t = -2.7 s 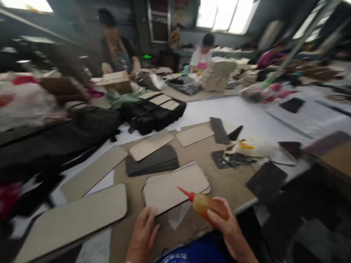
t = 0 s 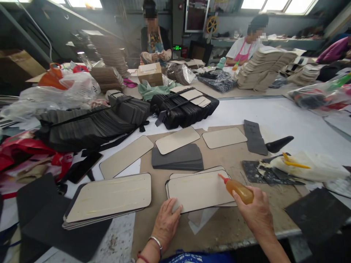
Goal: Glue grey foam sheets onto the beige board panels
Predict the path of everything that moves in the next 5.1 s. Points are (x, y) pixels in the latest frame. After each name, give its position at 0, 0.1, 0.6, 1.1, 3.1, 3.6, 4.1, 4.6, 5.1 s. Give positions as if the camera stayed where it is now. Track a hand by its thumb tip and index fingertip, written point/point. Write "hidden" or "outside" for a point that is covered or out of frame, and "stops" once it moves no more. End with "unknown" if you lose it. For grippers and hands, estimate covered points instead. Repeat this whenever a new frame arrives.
amber glue bottle with red nozzle: (239, 191) (235, 194) (196, 210) (251, 204) (231, 190) (242, 181) (252, 172) stops
left hand: (175, 214)/(182, 208) (175, 214)/(182, 209) (172, 214)/(177, 211) (173, 216)/(179, 211) (230, 192)/(226, 179) (177, 162)/(179, 160) stops
right hand: (236, 192)/(246, 189) (229, 196)/(240, 191) (192, 213)/(197, 203) (247, 204)/(258, 201) (231, 198)/(226, 184) unknown

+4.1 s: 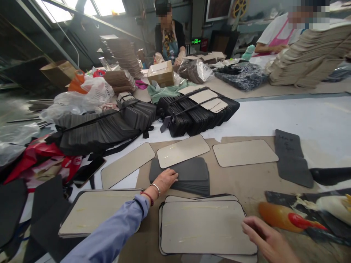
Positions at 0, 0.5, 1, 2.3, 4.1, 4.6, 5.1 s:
grey foam sheet: (179, 172) (179, 172) (179, 171) (179, 172) outside (205, 226) (205, 227)
left hand: (177, 179)/(178, 178) (174, 178)/(177, 178) (176, 180)/(177, 179) (174, 179)/(178, 178) outside (166, 217)/(163, 228) (166, 220)/(164, 229)
right hand: (243, 231)/(242, 232) (195, 190)/(187, 183) (195, 192)/(186, 184) (193, 192)/(186, 184) outside (247, 232)/(254, 244) (244, 230)/(253, 241)

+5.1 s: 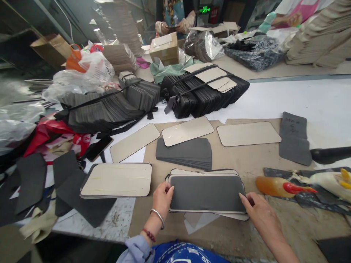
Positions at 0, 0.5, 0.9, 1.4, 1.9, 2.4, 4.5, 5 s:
left hand: (172, 187)/(171, 193) (173, 187)/(171, 193) (173, 187)/(171, 192) (171, 187)/(170, 191) (171, 186)/(166, 188) (190, 192)/(189, 179) unknown
right hand: (242, 195)/(247, 204) (241, 194)/(247, 204) (241, 195)/(247, 204) (240, 195)/(246, 203) (240, 195)/(247, 204) (241, 194)/(247, 203) (220, 184)/(226, 170) (251, 200)/(245, 194)

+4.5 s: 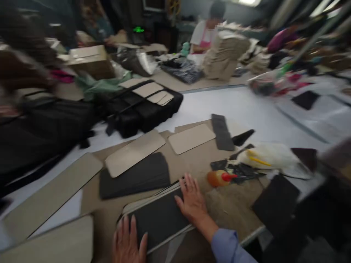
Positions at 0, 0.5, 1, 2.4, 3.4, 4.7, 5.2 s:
grey foam sheet: (135, 176) (135, 176) (135, 176) (135, 176) (132, 177) outside outside
right hand: (176, 199)/(179, 181) (203, 201)/(200, 196) (202, 206)/(199, 199) (202, 205)/(202, 200) (149, 178)/(146, 176) unknown

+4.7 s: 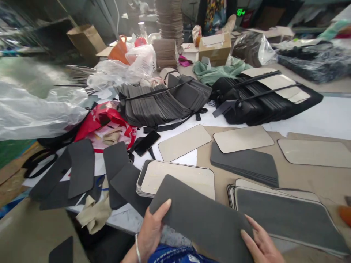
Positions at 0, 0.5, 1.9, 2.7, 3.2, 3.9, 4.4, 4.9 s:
grey foam sheet: (200, 218) (180, 183) (177, 180) (178, 181) (181, 181) (177, 180) (174, 181) (177, 180)
left hand: (171, 200)/(170, 191) (149, 180)/(142, 189) (148, 178)/(143, 186) (148, 179)/(144, 186) (147, 179)/(143, 186) (147, 180)/(144, 186) (146, 180)/(143, 185) (151, 178)/(149, 173)

